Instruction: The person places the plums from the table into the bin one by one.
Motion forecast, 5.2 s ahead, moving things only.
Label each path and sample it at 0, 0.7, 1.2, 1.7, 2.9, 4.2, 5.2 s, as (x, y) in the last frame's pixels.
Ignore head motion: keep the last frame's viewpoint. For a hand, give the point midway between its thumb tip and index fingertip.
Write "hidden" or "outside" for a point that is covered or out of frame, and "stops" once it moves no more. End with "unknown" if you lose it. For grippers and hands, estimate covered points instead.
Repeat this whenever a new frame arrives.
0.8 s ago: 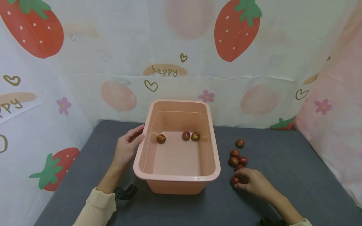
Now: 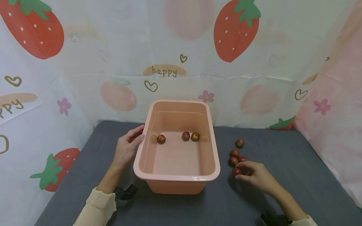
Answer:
dark red plum: (238, 172) (239, 162) (238, 151) (235, 137) (211, 103) (168, 109) (168, 120)
right hand: (229, 168) (232, 156) (232, 148) (228, 135) (205, 105) (165, 108) (165, 122)

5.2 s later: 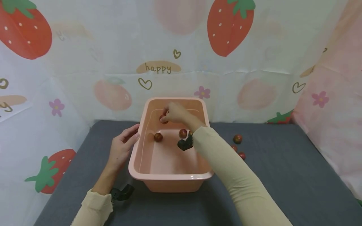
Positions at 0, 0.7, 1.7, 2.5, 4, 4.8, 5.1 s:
dark red plum: (163, 119) (166, 122) (172, 130) stops
right hand: (161, 120) (165, 124) (162, 117) (171, 102) (231, 158) (229, 163) (229, 163)

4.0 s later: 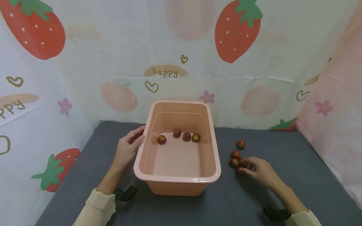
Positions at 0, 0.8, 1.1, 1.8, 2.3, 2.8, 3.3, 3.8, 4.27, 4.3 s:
dark red plum: (240, 171) (239, 172) (239, 172) (241, 169) (243, 157) (242, 145) (237, 131) (228, 115) (210, 106) (208, 105)
right hand: (234, 163) (232, 168) (232, 168) (233, 163) (236, 153) (236, 143) (232, 129) (222, 114) (205, 105) (204, 104)

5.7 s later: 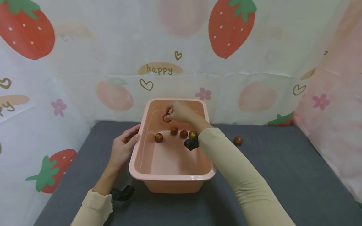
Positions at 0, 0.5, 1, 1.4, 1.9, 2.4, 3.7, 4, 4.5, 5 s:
dark red plum: (167, 117) (169, 121) (170, 122) (170, 141) stops
right hand: (165, 118) (166, 121) (167, 122) (168, 120) (169, 111) (190, 105) (234, 149) (233, 153) stops

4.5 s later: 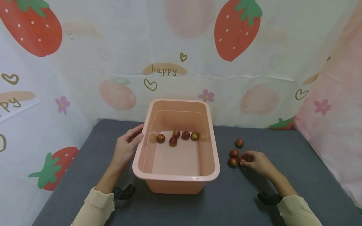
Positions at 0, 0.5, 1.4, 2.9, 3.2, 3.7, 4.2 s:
dark red plum: (242, 161) (243, 161) (243, 144) (196, 102) (178, 107) (164, 118) (162, 128)
right hand: (234, 157) (235, 156) (237, 141) (192, 105) (175, 109) (161, 120) (159, 129)

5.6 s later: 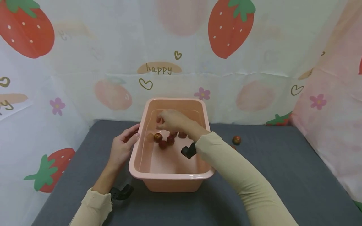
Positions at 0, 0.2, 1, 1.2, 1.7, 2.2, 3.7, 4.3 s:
right hand: (156, 125) (155, 123) (181, 113) (195, 113) (217, 129) (222, 148) (223, 157) (224, 154)

